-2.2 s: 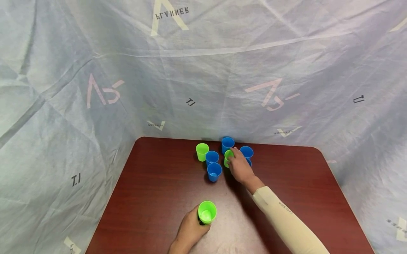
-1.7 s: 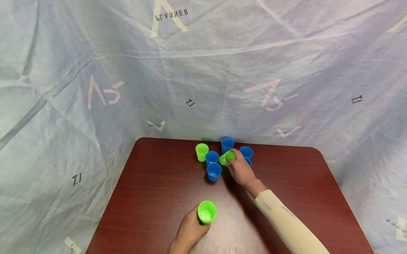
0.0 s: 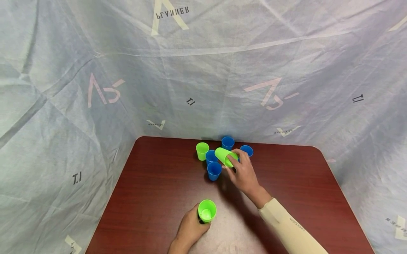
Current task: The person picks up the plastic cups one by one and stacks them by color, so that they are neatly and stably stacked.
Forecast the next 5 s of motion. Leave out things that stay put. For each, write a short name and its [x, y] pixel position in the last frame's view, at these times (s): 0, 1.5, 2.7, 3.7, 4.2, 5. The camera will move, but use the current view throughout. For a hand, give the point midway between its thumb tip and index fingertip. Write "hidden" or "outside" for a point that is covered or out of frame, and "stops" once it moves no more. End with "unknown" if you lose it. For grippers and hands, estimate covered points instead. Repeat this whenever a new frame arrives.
green plastic cup: [207, 212] [206, 211] [206, 217] [206, 219] stops
green plastic cup: [226, 157] [215, 178] [208, 200] [208, 210] stops
right hand: [225, 163] [216, 179] [205, 196] [202, 214] [201, 215] [202, 206]

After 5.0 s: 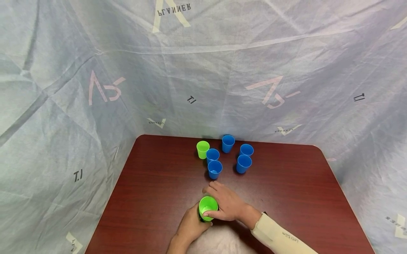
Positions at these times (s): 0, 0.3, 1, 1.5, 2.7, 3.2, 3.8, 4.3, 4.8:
right hand: [203, 204] [203, 204] [204, 189] [202, 176] [202, 161] [200, 153] [199, 148] stops

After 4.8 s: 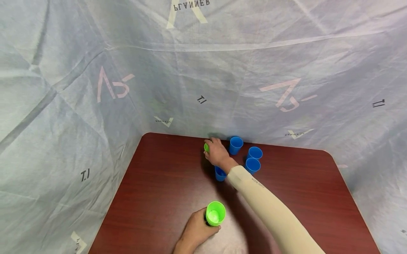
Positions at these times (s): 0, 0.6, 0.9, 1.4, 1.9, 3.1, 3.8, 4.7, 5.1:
green plastic cup: [207, 148] [205, 148] [204, 148] [202, 148] [207, 152] [216, 178] [218, 198] [216, 212] [217, 215]
right hand: [205, 146] [203, 146] [202, 146] [201, 146] [205, 150] [213, 165] [214, 185] [212, 207] [212, 214]

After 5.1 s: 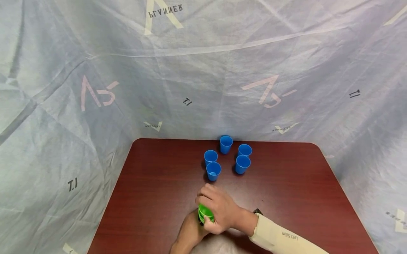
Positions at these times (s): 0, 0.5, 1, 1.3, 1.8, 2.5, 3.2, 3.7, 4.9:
right hand: [201, 212] [195, 215] [192, 216] [196, 213] [195, 214] [210, 189] [229, 168] [235, 164] [241, 164]

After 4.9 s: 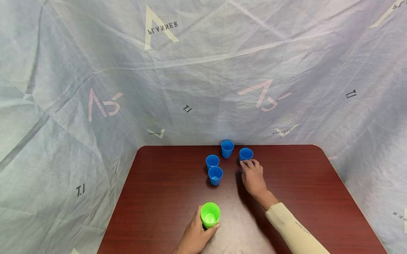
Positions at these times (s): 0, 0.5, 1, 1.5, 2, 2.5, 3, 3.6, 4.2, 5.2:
green plastic cup: [210, 225] [210, 225] [204, 222] [201, 223] stops
green plastic cup: [210, 222] [210, 221] [204, 219] [201, 220] stops
green plastic cup: [211, 214] [210, 214] [204, 212] [200, 213] stops
blue plastic cup: [244, 168] [245, 169] [248, 169] [249, 171] [250, 174] [251, 175] [250, 180] [248, 193] [245, 202] [236, 224]
left hand: [215, 216] [215, 216] [209, 213] [204, 213] [200, 222] [204, 243] [223, 250] [237, 243] [236, 221] [235, 226]
right hand: [242, 167] [244, 166] [245, 167] [245, 169] [244, 173] [245, 172] [243, 176] [240, 187] [234, 199] [226, 225]

